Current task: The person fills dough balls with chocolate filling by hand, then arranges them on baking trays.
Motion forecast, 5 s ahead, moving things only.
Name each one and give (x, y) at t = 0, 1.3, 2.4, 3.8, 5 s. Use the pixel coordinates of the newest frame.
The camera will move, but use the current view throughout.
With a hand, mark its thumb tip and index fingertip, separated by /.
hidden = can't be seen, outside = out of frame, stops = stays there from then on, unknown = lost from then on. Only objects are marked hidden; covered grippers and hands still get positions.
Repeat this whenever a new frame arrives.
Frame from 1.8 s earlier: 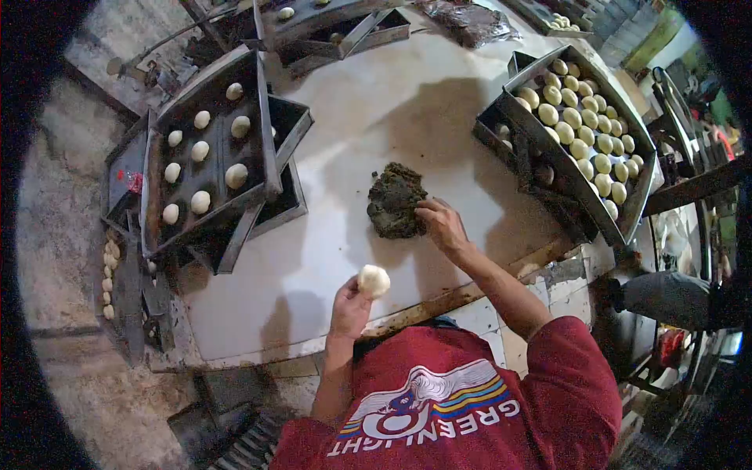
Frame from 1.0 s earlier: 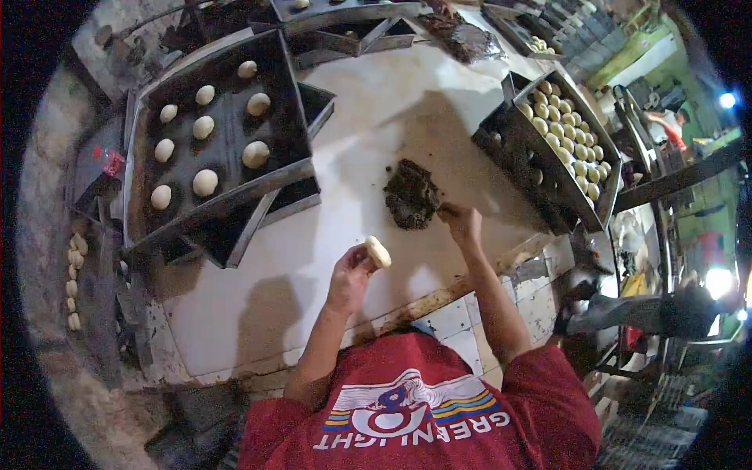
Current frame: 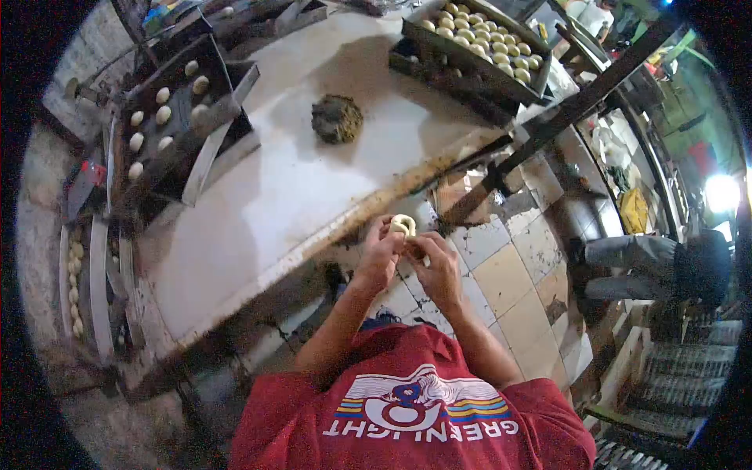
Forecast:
pale dough ball: (403, 227) (233, 283) hidden (235, 226) (235, 226)
left hand: (401, 235)/(402, 219) (214, 317)/(205, 296) (115, 305)/(121, 294) (220, 264)/(225, 256) (282, 365)/(275, 362)
right hand: (410, 255)/(412, 241) (222, 303)/(214, 282) (214, 224)/(214, 222) (335, 124)/(332, 116) (183, 91)/(178, 93)

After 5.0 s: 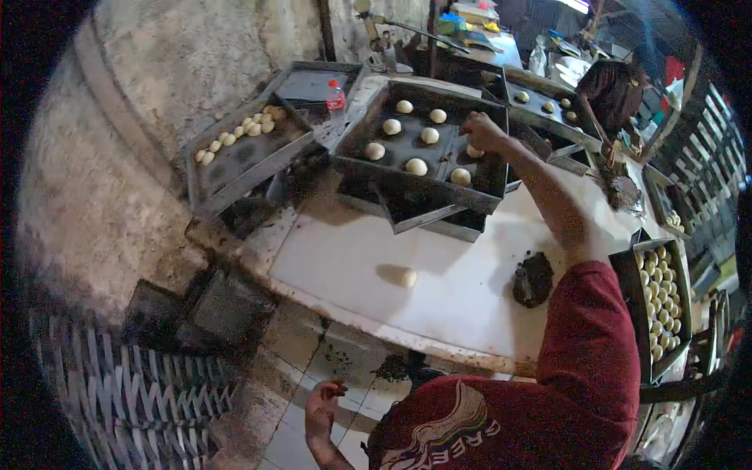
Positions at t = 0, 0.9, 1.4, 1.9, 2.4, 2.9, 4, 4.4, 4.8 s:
metal baking tray with dark round marks: hidden hidden hidden hidden hidden hidden (55, 217) (198, 34) (399, 42)
left hand: (341, 396)/(336, 386) outside unknown
right hand: (464, 142)/(458, 137) outside unknown

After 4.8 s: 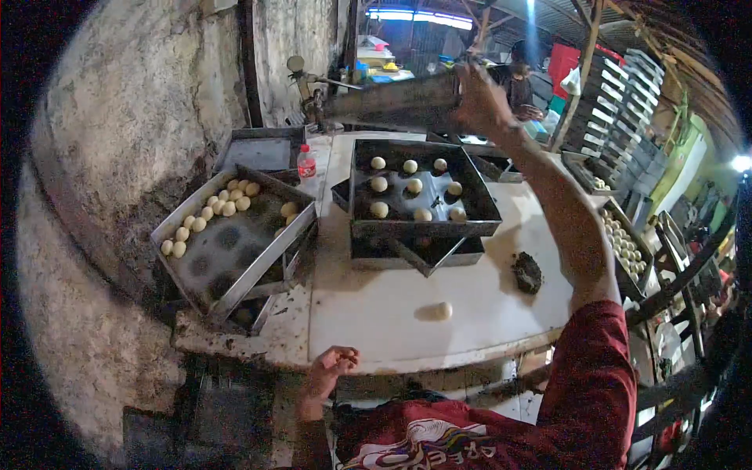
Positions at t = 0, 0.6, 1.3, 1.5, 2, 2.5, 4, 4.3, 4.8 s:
pale dough ball: (443, 311) (443, 311) (438, 312) (454, 302) (447, 256) (437, 207) stops
pale dough ball: (229, 209) (229, 209) (229, 209) (223, 196) (212, 168) (391, 260) (548, 293) (583, 309) (618, 352)
metal baking tray with dark round marks: (394, 103) (430, 181) (424, 184) stops
pinch of dark filling: hidden hidden hidden hidden hidden hidden (561, 285) (597, 303) (626, 350)
left hand: (348, 362)/(351, 355) (382, 332)/(385, 327) (235, 200)/(233, 198) (250, 195)/(256, 185) (200, 167)/(202, 159) (434, 239)/(414, 227) (552, 287)/(550, 284) (589, 305)/(586, 302) (624, 351)/(625, 347)
right hand: (459, 104)/(461, 68) (441, 239)/(440, 225) (432, 320)/(431, 302) (450, 297)/(450, 296) (426, 210)/(425, 200) (554, 284)/(550, 286) (564, 288)/(562, 283) (599, 306)/(601, 299) (625, 361)/(631, 355)

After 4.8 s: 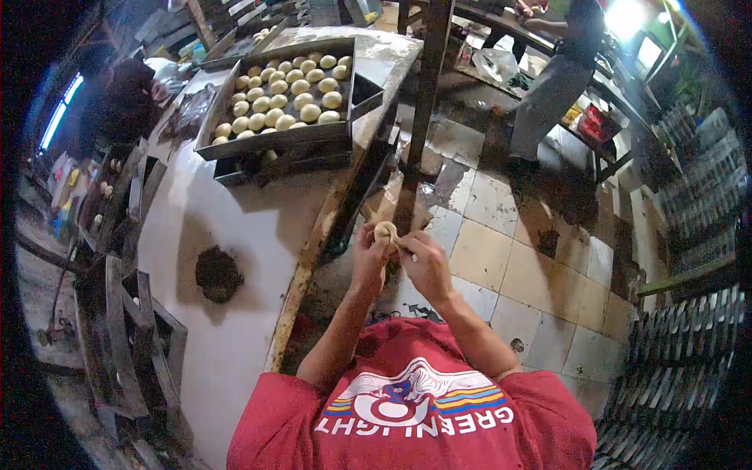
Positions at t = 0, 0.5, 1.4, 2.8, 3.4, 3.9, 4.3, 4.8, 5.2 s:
pale dough ball: (385, 234) (364, 283) hidden (224, 401) (115, 339) stops
pale dough ball: outside outside outside outside outside (238, 417) (225, 388) (192, 321) (186, 314)
pinch of dark filling: hidden hidden hidden hidden hidden hidden hidden (212, 256) (197, 308)
left hand: (385, 238)/(384, 224) (368, 288)/(369, 276) outside outside outside (239, 411)/(245, 404) (215, 387)/(222, 377) (200, 331)/(198, 318) (196, 315)/(198, 304)
right hand: (399, 255)/(400, 239) (377, 287)/(378, 279) (269, 466)/(267, 450) (212, 413)/(204, 403) (105, 353)/(98, 343) (213, 372)/(218, 371) (203, 265)/(196, 258) (212, 256)/(211, 252) (202, 309)/(196, 304)

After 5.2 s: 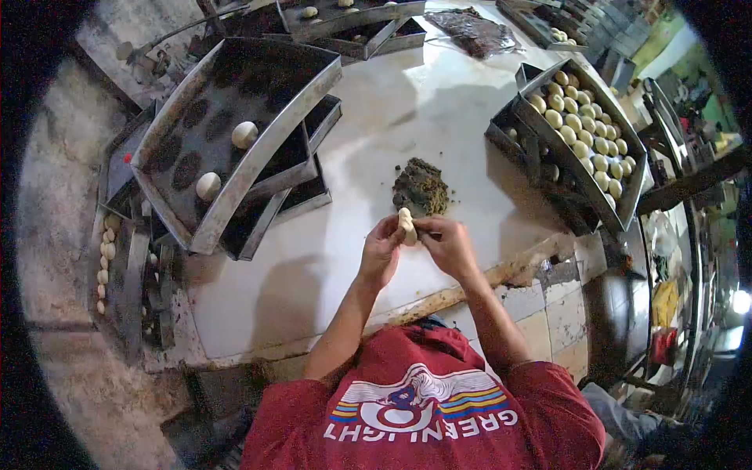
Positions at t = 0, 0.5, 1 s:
pale dough ball: (407, 226) (297, 290) (331, 319)
left hand: (402, 229)/(405, 216) (307, 293)/(307, 280) (327, 320)/(333, 301)
right hand: (421, 235)/(417, 222) (307, 302)/(313, 282) (334, 318)/(346, 311)

